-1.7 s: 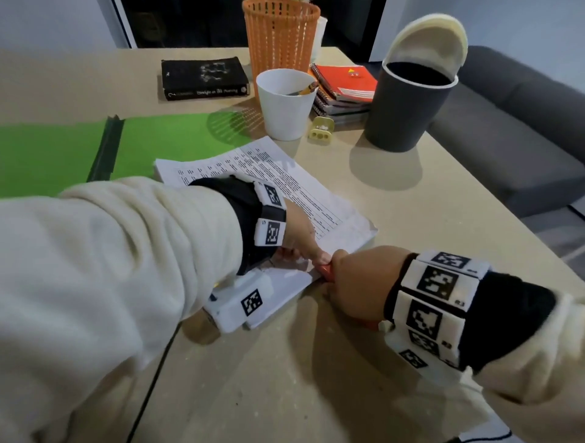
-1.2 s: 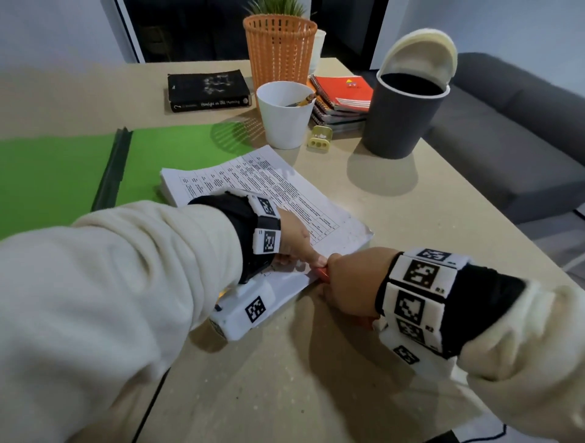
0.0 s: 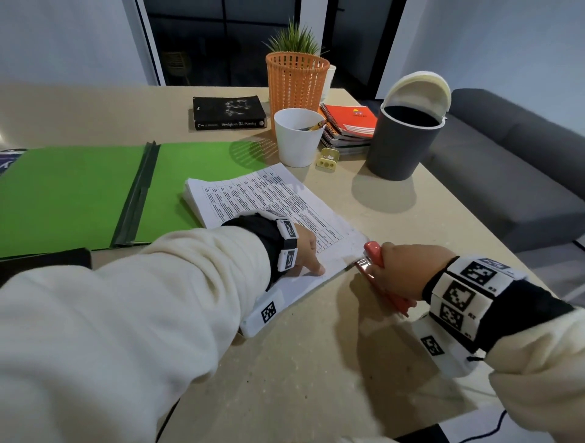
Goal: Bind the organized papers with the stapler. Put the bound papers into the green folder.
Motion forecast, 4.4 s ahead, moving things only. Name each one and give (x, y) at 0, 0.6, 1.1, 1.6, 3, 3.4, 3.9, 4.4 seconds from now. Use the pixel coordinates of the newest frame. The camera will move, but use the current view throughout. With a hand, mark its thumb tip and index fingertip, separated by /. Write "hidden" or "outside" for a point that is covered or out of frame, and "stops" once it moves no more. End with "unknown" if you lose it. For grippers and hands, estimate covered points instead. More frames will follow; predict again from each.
red stapler: (382, 279) (419, 267) hidden hidden (417, 274) stops
stack of printed papers: (276, 233) (276, 233) (274, 230) (273, 228) (252, 111) (316, 118) (315, 156) (322, 164)
green folder: (137, 192) (137, 192) (137, 192) (137, 192) (137, 192) (137, 192) (126, 185) (135, 186)
left hand: (325, 270)/(309, 262) (319, 268)/(307, 264) (217, 236)/(189, 212) (226, 246)/(205, 234) outside/(172, 5) (186, 180)/(180, 187) (176, 212)/(141, 194) (161, 201)/(143, 195)
right hand: (364, 261)/(384, 262) (397, 242)/(413, 231) (344, 244)/(359, 225) (355, 234)/(352, 229) (324, 163)/(314, 150) (377, 130)/(364, 136) (369, 160)/(358, 165) (378, 166)/(367, 173)

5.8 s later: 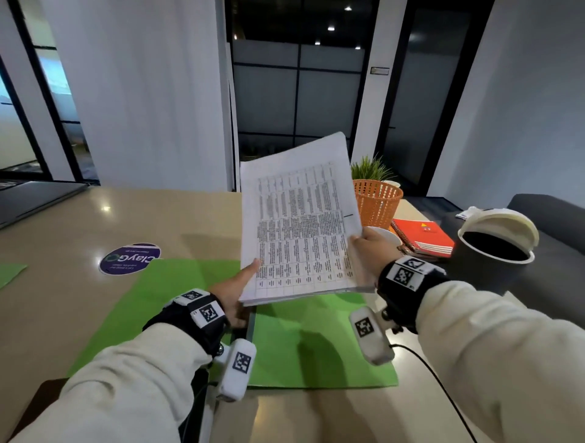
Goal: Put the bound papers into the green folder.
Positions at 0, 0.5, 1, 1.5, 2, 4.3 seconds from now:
stack of printed papers: (298, 225) (275, 253) (249, 242) (285, 285) (289, 292) (306, 296)
left hand: (267, 259)/(265, 289) (245, 276)/(230, 281) (220, 266)/(204, 273) (239, 307)/(234, 298) (228, 315)/(227, 308) (242, 338)/(241, 315)
right hand: (354, 235)/(346, 239) (345, 318)/(341, 301) (349, 326)/(338, 311) (349, 326)/(338, 312) (355, 328)/(341, 313) (354, 346)/(375, 322)

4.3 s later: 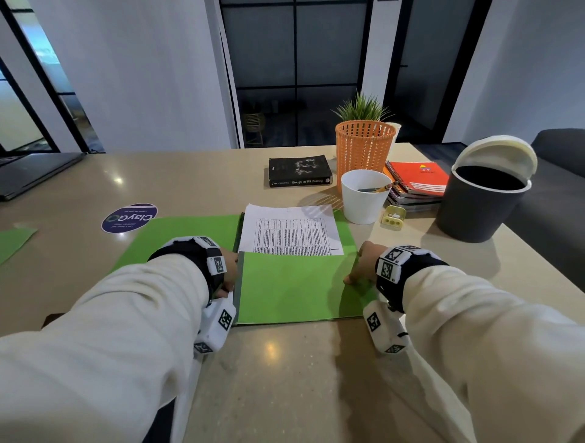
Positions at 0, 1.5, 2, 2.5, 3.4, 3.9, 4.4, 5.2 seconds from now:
green folder: (239, 267) (236, 265) (236, 265) (236, 265) (288, 259) (303, 258) (306, 277) (329, 316)
left hand: (232, 279)/(232, 260) (150, 230)/(140, 234) unknown
right hand: (340, 282)/(362, 260) (343, 280)/(362, 257) (345, 281)/(362, 254) (345, 281)/(362, 253) (334, 167)/(307, 203) (362, 276)/(368, 277) (365, 285)/(375, 288) (423, 340)/(433, 349)

